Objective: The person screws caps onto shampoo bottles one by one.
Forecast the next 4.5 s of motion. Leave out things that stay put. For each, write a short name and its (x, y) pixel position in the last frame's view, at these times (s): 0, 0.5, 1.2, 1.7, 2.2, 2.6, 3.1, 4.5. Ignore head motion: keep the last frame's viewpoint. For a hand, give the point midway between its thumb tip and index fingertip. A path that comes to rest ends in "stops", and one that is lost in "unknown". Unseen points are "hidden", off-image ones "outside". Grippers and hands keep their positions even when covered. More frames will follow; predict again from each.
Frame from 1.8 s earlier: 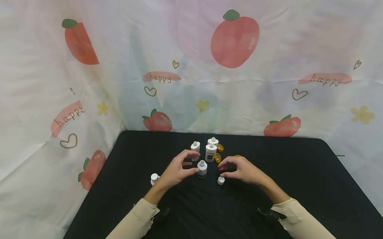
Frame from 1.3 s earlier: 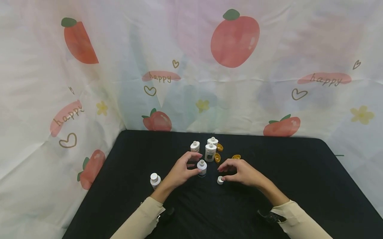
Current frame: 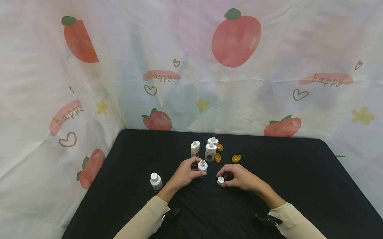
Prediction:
small round white bottle: (203, 169) (202, 168) (200, 164) (202, 162) (206, 162) (208, 162) stops
white screw cap: (221, 181) (223, 175) (224, 167) (222, 160) (220, 156) (218, 154) (219, 153) (214, 151)
left hand: (212, 168) (211, 167) (209, 162) (211, 162) (214, 160) (217, 161) stops
right hand: (226, 180) (228, 175) (229, 167) (228, 161) (227, 158) (225, 155) (224, 153) (220, 153)

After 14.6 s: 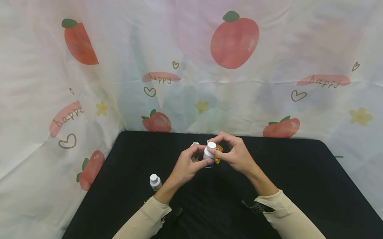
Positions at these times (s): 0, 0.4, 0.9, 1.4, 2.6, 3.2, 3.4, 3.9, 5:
small round white bottle: (209, 157) (208, 157) (209, 157) (208, 157) (200, 159) (193, 163) (191, 164) (186, 168) (174, 173)
white screw cap: (212, 146) (211, 145) (211, 146) (212, 145) (202, 151) (195, 156) (192, 157) (186, 160) (174, 167)
left hand: (218, 155) (218, 154) (218, 155) (218, 154) (209, 157) (202, 161) (200, 162) (195, 166) (183, 172)
right hand: (217, 148) (217, 146) (218, 147) (217, 147) (209, 152) (201, 157) (199, 158) (193, 161) (181, 166)

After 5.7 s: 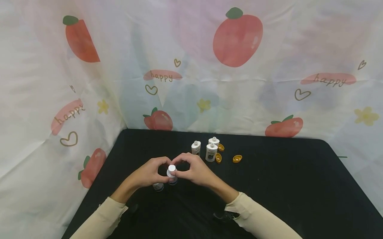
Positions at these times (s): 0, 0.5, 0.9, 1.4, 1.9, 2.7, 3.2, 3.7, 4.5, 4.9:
small round white bottle: (172, 175) (170, 177) (170, 179) (172, 182) stops
white screw cap: (172, 169) (170, 171) (170, 172) (171, 174) stops
left hand: (181, 174) (178, 177) (178, 177) (179, 179) (180, 180) (186, 165) (192, 153) (195, 146) (201, 141) (202, 143)
right hand: (179, 168) (176, 171) (176, 172) (178, 174) (178, 176) (198, 171) (217, 164) (231, 158) (240, 155) (242, 154)

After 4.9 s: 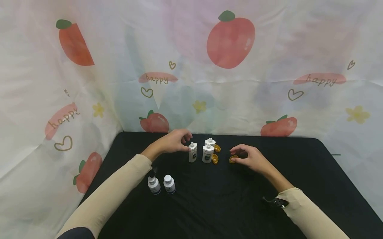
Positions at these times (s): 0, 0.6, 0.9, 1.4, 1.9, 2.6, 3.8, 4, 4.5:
flat white shampoo bottle: (193, 153) (193, 152) (192, 151) (192, 150) (191, 149) (190, 148) (184, 140) stops
amber oval cap: (233, 159) (234, 159) (234, 159) (234, 159) (233, 158) (234, 158) (233, 152) (233, 152) (232, 148)
left hand: (199, 144) (202, 148) (202, 147) (201, 148) (200, 147) (198, 145) (191, 137) stops

